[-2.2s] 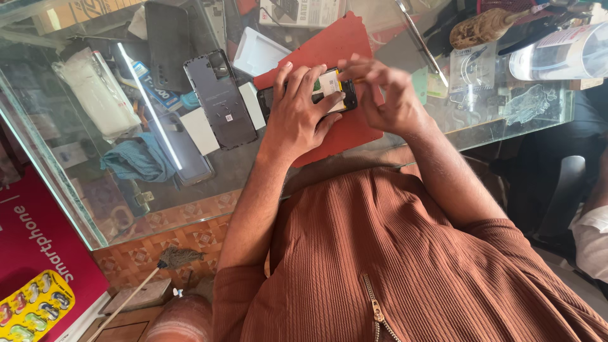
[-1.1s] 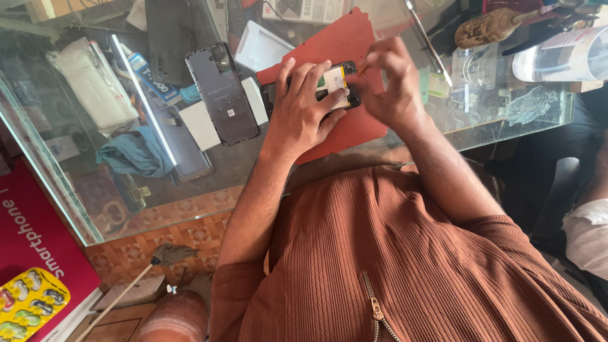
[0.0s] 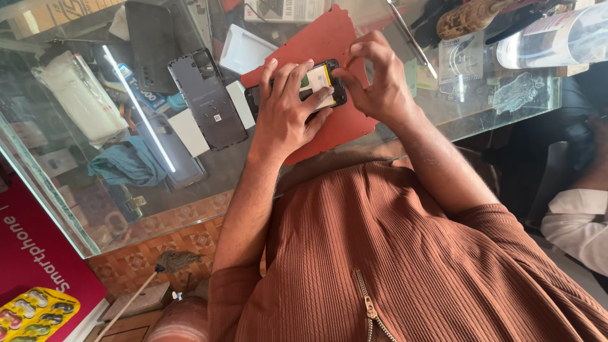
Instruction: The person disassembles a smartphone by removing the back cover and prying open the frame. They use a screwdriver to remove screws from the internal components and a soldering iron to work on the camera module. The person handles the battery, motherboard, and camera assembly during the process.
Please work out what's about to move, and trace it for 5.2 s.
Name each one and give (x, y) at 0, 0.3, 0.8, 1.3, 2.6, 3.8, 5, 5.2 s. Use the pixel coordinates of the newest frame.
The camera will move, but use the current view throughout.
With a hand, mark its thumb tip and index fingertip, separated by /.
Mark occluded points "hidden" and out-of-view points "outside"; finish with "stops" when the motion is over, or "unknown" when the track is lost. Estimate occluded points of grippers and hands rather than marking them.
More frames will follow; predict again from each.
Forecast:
orange precision screwdriver: (351, 60) (353, 59) (356, 61) (407, 54) (405, 58) (398, 62) stops
left hand: (329, 110)/(330, 90) (330, 109)/(330, 90) (335, 115)/(322, 92) (340, 70)/(335, 71) (340, 69)/(333, 81) (326, 62)/(329, 67) (336, 72)/(333, 73) (338, 66)/(335, 67)
right hand: (335, 68)/(354, 43) (339, 67)/(357, 45) (358, 69)/(371, 49) (398, 64)/(436, 40) (397, 68)/(434, 41) (390, 73)/(426, 44) (387, 75)/(420, 43) (387, 74)/(419, 42)

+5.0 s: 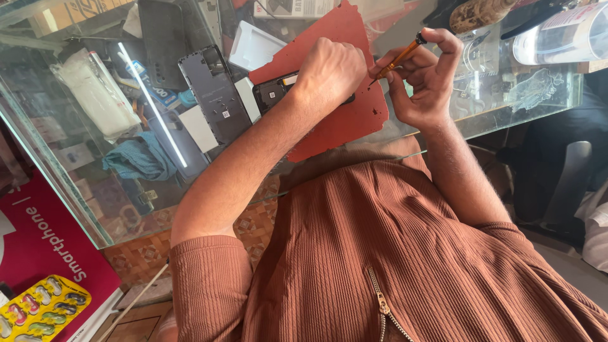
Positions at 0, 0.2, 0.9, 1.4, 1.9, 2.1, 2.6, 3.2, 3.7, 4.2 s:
opened black smartphone: (293, 91) (293, 91) (293, 91) (303, 88) (303, 91) (301, 90) (303, 91) (302, 90) (301, 102) (290, 78)
orange precision screwdriver: (399, 59) (398, 59) (394, 58) (378, 64) (368, 73) (363, 81) (360, 78) (365, 71) (411, 32) (412, 36)
left hand: (341, 69)/(338, 70) (343, 63)/(340, 64) (308, 59)/(301, 63) (301, 115)/(262, 68) (301, 124)/(265, 75) (301, 123)/(263, 75) (302, 120)/(265, 74) (299, 120)/(267, 76) (303, 126)/(285, 68) (300, 92)/(288, 82)
right hand: (392, 72)/(426, 39) (392, 71)/(425, 38) (382, 73)/(425, 40) (367, 76)/(399, 54) (365, 79)/(385, 59) (346, 92)/(364, 70) (365, 82)/(365, 78) (367, 78)/(378, 56) (425, 52)/(412, 32) (317, 116)/(305, 100)

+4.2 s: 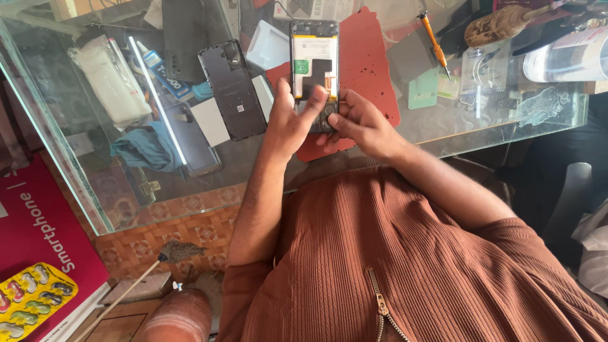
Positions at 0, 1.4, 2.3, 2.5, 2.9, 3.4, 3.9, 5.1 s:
opened black smartphone: (314, 74) (306, 74) (312, 75) (315, 76) (322, 78) (330, 85) (334, 91) (341, 102)
left hand: (320, 90)/(307, 80) (326, 74)/(288, 44) (333, 76)/(295, 40) (337, 78)/(298, 42) (343, 81)/(305, 42) (350, 93)/(312, 45) (359, 107)/(316, 54) (361, 124)/(331, 70)
right hand: (334, 116)/(322, 99) (347, 116)/(341, 112) (345, 116)/(341, 112) (347, 113)/(343, 108) (349, 103)/(349, 97) (355, 89)/(355, 66) (374, 74)/(370, 65) (389, 104)/(374, 91)

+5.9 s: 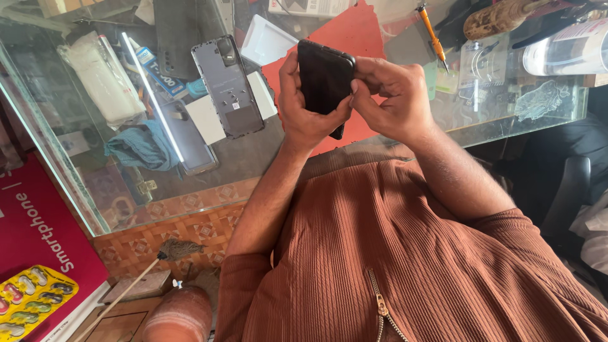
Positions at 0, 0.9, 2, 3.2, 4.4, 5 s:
opened black smartphone: (325, 84) (342, 96) (341, 100) (318, 71) (327, 81) (332, 85)
left hand: (352, 96)/(301, 48) (356, 111)/(339, 63) (338, 130)/(335, 49) (351, 86)/(317, 57) (357, 104)/(321, 62) (355, 113)/(323, 61)
right hand: (357, 82)/(349, 65) (376, 83)/(365, 71) (388, 92)/(372, 81) (356, 107)/(355, 97) (357, 90)/(355, 76) (363, 88)/(359, 51)

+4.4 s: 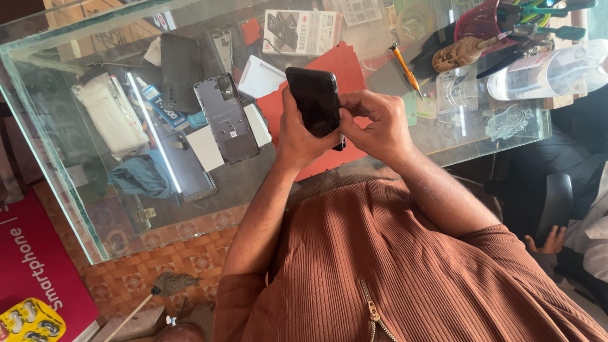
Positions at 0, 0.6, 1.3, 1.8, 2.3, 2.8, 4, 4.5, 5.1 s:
opened black smartphone: (316, 105) (320, 108) (326, 112) (329, 113) (340, 117) (330, 99) (298, 98) (298, 98) (303, 101)
left hand: (344, 123)/(310, 88) (342, 132)/(312, 87) (338, 134)/(311, 86) (339, 130)/(315, 83) (329, 115)/(338, 89) (276, 106)/(248, 84) (304, 96)/(255, 65) (309, 99)/(259, 65) (315, 104)/(270, 69)
right hand: (343, 112)/(340, 100) (348, 110)/(342, 78) (362, 106)/(357, 98) (368, 111)/(361, 98) (349, 135)/(346, 103) (359, 119)/(361, 98) (346, 123)/(337, 109) (347, 126)/(337, 106) (344, 124)/(335, 112)

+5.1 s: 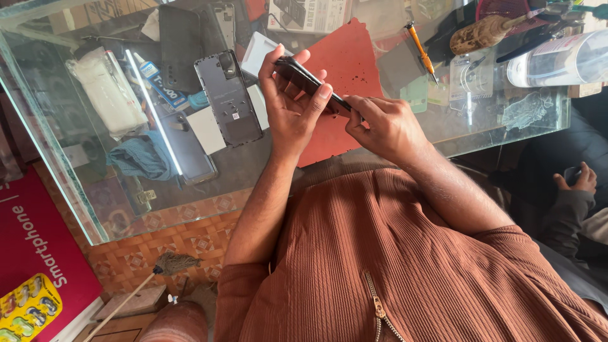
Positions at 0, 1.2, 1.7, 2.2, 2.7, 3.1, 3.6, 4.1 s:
opened black smartphone: (313, 86) (316, 89) (309, 103) (304, 102) (315, 100) (318, 93) (319, 91) (315, 104)
black inner phone frame: hidden hidden hidden (306, 102) (317, 99) (322, 89) stops
left hand: (326, 90)/(279, 50) (331, 97)/(291, 58) (301, 109)/(268, 59) (235, 110)/(263, 65) (249, 102)/(268, 65) (306, 101)/(267, 61) (306, 98)/(265, 59) (303, 112)/(265, 64)
right hand: (355, 113)/(347, 99) (350, 111)/(344, 99) (360, 114)/(349, 93) (329, 147)/(343, 85) (350, 133)/(351, 76) (356, 116)/(354, 81) (355, 108)/(354, 82) (356, 112)/(359, 83)

